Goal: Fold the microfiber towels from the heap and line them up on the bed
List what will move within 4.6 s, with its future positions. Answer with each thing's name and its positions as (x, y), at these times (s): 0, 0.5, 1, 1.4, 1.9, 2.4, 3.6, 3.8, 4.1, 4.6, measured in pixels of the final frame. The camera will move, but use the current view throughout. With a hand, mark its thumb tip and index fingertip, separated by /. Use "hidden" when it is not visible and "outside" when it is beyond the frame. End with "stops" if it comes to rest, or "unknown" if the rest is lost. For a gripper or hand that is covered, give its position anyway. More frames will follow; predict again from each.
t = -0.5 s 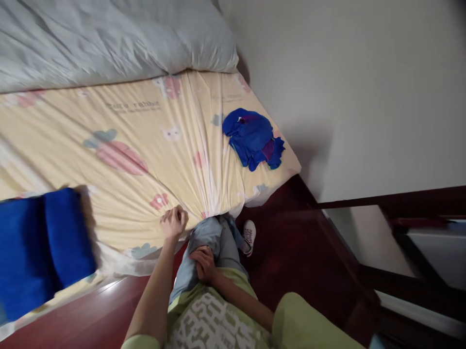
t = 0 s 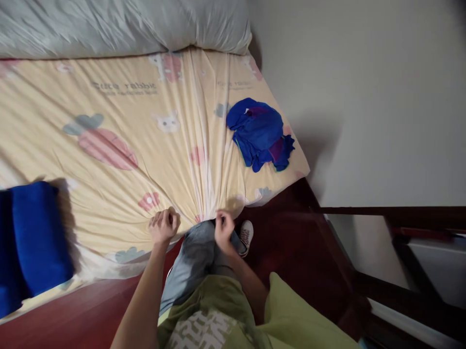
blue microfiber towel with green trim: (258, 134) (258, 134) (221, 192) (219, 221) (208, 232) (208, 223) (207, 231) (208, 233) (175, 257) (104, 323)
left hand: (174, 214)/(172, 219) (174, 215)/(172, 219) (172, 216)/(170, 219) (179, 309)/(174, 288) (172, 342)/(176, 331) (148, 339)/(146, 328) (149, 348)/(160, 326) outside unknown
right hand: (219, 216)/(214, 214) (233, 178)/(234, 170) (184, 279)/(178, 279) outside outside (187, 286)/(181, 280) (178, 330)/(172, 340) (194, 317)/(188, 333) (239, 294)/(236, 306) (252, 267)/(241, 266)

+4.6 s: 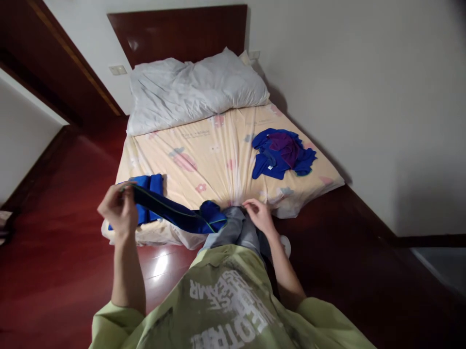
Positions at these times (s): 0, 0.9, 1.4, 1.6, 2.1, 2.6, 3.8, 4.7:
blue microfiber towel with green trim: (182, 216) (159, 228) (207, 223) (218, 221) (183, 217) (169, 233) (94, 233) (188, 203)
left hand: (121, 187)/(125, 188) (95, 217)/(99, 214) (210, 214)/(214, 198) (215, 209)/(220, 204) (148, 208)/(151, 201) (130, 214)/(133, 213) outside (60, 191)/(51, 188)
right hand: (253, 205)/(247, 204) (204, 207)/(202, 207) (206, 205)/(208, 205) (216, 206)/(223, 201) (204, 212)/(204, 214) (199, 217)/(201, 220) (203, 249)/(199, 241) (278, 185)/(282, 181)

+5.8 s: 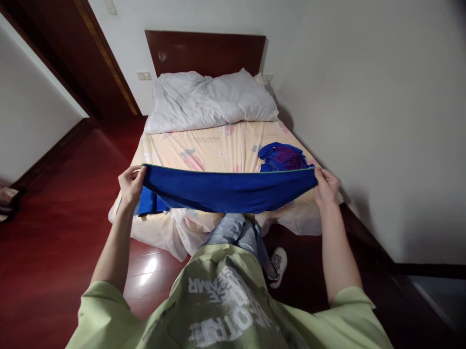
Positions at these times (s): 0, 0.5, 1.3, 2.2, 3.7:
blue microfiber towel with green trim: (229, 191) (228, 190) (222, 186) (218, 181) (220, 183)
left hand: (146, 167)/(145, 170) (148, 168)/(147, 167) (127, 159)/(128, 162) (174, 157)/(170, 157) (190, 193)/(185, 186)

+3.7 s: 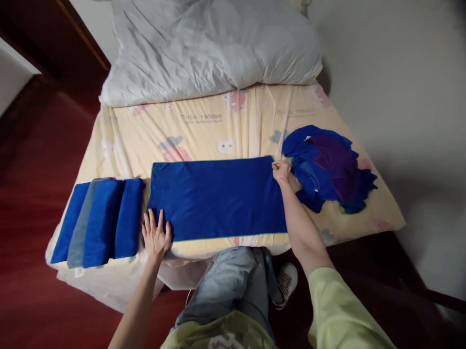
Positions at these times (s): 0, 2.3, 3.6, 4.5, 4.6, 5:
blue microfiber towel with green trim: (217, 199) (215, 203) (224, 196) (220, 209) (219, 222) (209, 216)
left hand: (168, 222)/(161, 209) (207, 259)/(214, 245) (216, 157)/(216, 152) (197, 134)/(194, 132) (185, 129)/(179, 129) (1, 101)/(24, 105)
right hand: (272, 166)/(270, 164) (213, 236)/(213, 237) (220, 238)/(215, 242) (259, 256)/(252, 257) (280, 256)/(270, 252) outside/(426, 184)

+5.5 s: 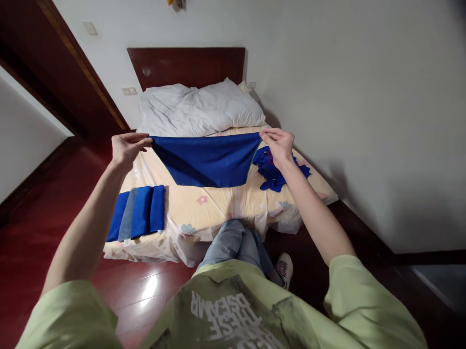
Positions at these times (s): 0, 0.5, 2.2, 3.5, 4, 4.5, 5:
blue microfiber towel with green trim: (208, 160) (214, 181) (209, 198) stops
left hand: (153, 139)/(149, 136) (155, 167)/(154, 166) (180, 219)/(179, 219) (195, 211)/(190, 203) (194, 206)/(187, 199) (194, 212)/(190, 203) (182, 231)/(187, 222)
right hand: (259, 132)/(261, 132) (266, 164)/(270, 158) (239, 208)/(241, 209) (227, 207)/(228, 198) unknown

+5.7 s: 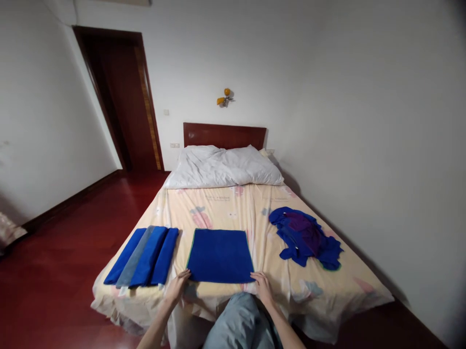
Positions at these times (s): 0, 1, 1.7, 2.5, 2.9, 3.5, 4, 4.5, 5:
left hand: (186, 281)/(193, 275) (186, 279)/(190, 277) (189, 272)/(187, 278) (187, 265)/(186, 270) (188, 265)/(186, 268) (207, 278)/(206, 264) (204, 277)/(204, 263) (188, 276)/(197, 264) (183, 287)/(194, 274)
right hand: (257, 281)/(249, 277) (260, 285)/(254, 282) (257, 275)/(258, 282) (258, 269)/(258, 276) (258, 268)/(258, 273) (244, 281)/(243, 267) (244, 282)/(246, 269) (251, 277)/(245, 267) (259, 291)/(249, 277)

